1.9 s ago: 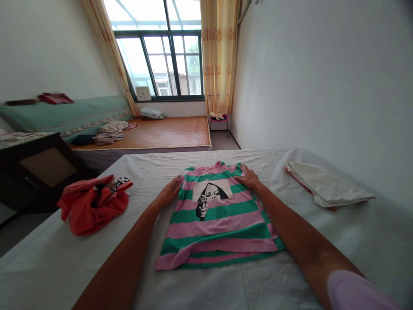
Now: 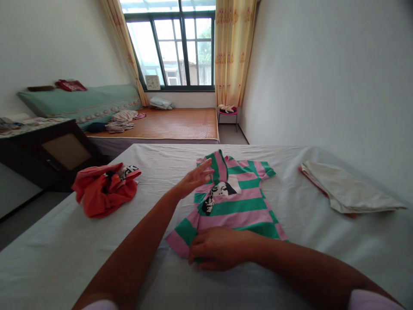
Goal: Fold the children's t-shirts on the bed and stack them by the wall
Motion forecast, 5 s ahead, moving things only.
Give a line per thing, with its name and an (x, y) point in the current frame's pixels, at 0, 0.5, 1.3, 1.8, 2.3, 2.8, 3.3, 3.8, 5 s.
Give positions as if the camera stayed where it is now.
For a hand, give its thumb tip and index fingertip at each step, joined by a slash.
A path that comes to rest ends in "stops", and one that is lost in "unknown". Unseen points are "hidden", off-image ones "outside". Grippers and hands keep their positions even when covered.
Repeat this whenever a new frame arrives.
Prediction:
pink and green striped t-shirt: (231, 205) (231, 210) (238, 210) (237, 205) (238, 208) (241, 214) (238, 208) (238, 207) (224, 214)
left hand: (207, 178)/(209, 161) (190, 224)/(187, 221) (217, 219)/(221, 213) (217, 212)/(224, 209) (226, 234)/(227, 225) (229, 263)/(237, 259) (231, 253)/(237, 254) (230, 252)/(235, 253) (225, 244)/(225, 244)
right hand: (200, 270)/(192, 269) (223, 190)/(219, 186) (228, 168)/(227, 167) (241, 245)/(236, 240) (253, 246)/(247, 242) (265, 201)/(269, 204) (270, 181)/(275, 174) (250, 163)/(250, 157) (243, 262)/(230, 250)

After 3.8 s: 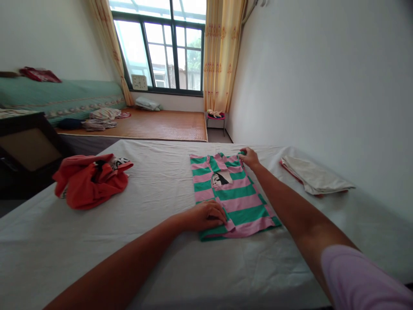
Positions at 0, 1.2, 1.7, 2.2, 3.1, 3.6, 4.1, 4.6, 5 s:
pink and green striped t-shirt: (230, 193) (219, 194) (218, 191) (196, 205) (213, 189) (211, 189) (215, 193) (215, 191) (219, 186)
left hand: (226, 225)/(230, 228) (220, 220)/(221, 222) (230, 231)/(237, 227) (163, 230)/(182, 245) (156, 185)/(165, 187) (169, 184)/(169, 180) (169, 178)/(169, 177) (175, 178)/(172, 179) (176, 160)/(173, 154)
right hand: (239, 156)/(239, 152) (238, 230)/(226, 222) (235, 170)/(235, 169) (220, 168)/(221, 165) (248, 174)/(251, 175) (242, 177)/(240, 172) (250, 172)/(248, 171) (240, 174)/(237, 161) (249, 167)/(249, 158)

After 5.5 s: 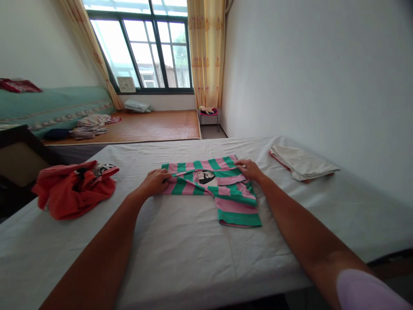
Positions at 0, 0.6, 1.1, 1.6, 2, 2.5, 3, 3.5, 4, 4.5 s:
left hand: (167, 182)/(173, 181) (169, 194)/(162, 195) (169, 193)/(161, 193) (182, 185)/(181, 187) (186, 186)/(187, 189) (202, 183)/(207, 183) (215, 177)/(218, 172) (165, 168)/(161, 168) (162, 166)/(163, 162) unknown
right hand: (237, 167)/(234, 166) (242, 182)/(231, 178) (231, 164)/(234, 156) (235, 174)/(227, 162) (221, 166)/(220, 160) (235, 170)/(241, 171) (239, 166)/(239, 164) (226, 177)/(222, 171) (226, 177)/(222, 172) (231, 175)/(223, 171)

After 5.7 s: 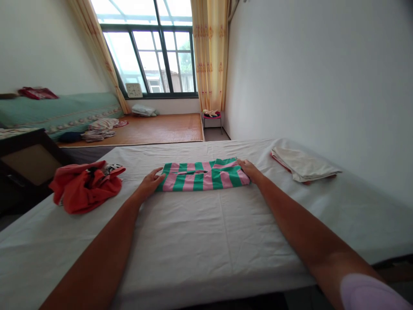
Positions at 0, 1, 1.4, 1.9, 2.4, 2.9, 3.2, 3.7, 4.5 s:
left hand: (169, 175)/(166, 168) (167, 184)/(171, 181) (168, 184)/(172, 181) (168, 184)/(172, 181) (168, 184)/(172, 180) (168, 184)/(172, 181) (167, 184)/(172, 181) (162, 177)/(159, 174) (174, 173)/(166, 176)
right hand: (236, 160)/(236, 160) (233, 161)/(238, 163) (231, 165)/(230, 158) (237, 170)/(236, 170) (217, 172)/(221, 170) (222, 168)/(217, 168) (219, 177)/(212, 177) (218, 181)/(213, 172) (239, 160)/(233, 160)

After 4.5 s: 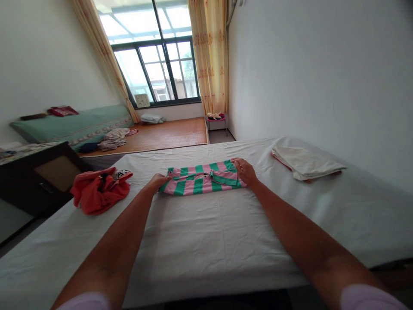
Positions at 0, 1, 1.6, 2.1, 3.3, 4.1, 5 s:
pink and green striped t-shirt: (203, 178) (216, 175) (201, 176) (192, 179) (190, 172) (191, 168) (186, 169)
left hand: (175, 177)/(168, 180) (221, 169)/(218, 165) (201, 185)/(202, 176) (200, 186)/(203, 176) (197, 184)/(193, 174) (196, 183)/(192, 174) (194, 182)/(192, 175)
right hand: (236, 162)/(231, 162) (236, 167)/(233, 168) (228, 169)/(225, 169) (214, 166)/(219, 161) (211, 174)/(212, 168) (215, 170)/(216, 164) (205, 168)/(206, 170)

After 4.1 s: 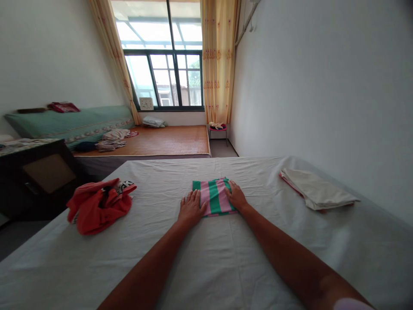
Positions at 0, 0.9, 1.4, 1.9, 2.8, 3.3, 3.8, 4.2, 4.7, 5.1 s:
pink and green striped t-shirt: (214, 196) (212, 199) (285, 150) (311, 182) stops
red t-shirt with lettered sleeves: (101, 205) (101, 205) (101, 205) (101, 205) (108, 206) (210, 196) (208, 192) (207, 186) (214, 191) (193, 212)
left hand: (206, 203)/(200, 192) (204, 202)/(201, 193) (201, 202)/(199, 193) (202, 204)/(202, 197) (132, 192)/(134, 193) (201, 191)/(204, 196) (152, 182)/(154, 180) (154, 178)/(157, 174) (196, 212)/(203, 205) (141, 195)/(147, 188)
right hand: (225, 189)/(226, 182) (217, 188)/(217, 189) (295, 151)/(295, 148) (333, 186)/(350, 180) (224, 208)/(220, 207) (234, 199)/(233, 197) (254, 180)/(255, 178) (254, 179)/(255, 177) (251, 184)/(250, 182) (239, 205)/(235, 212)

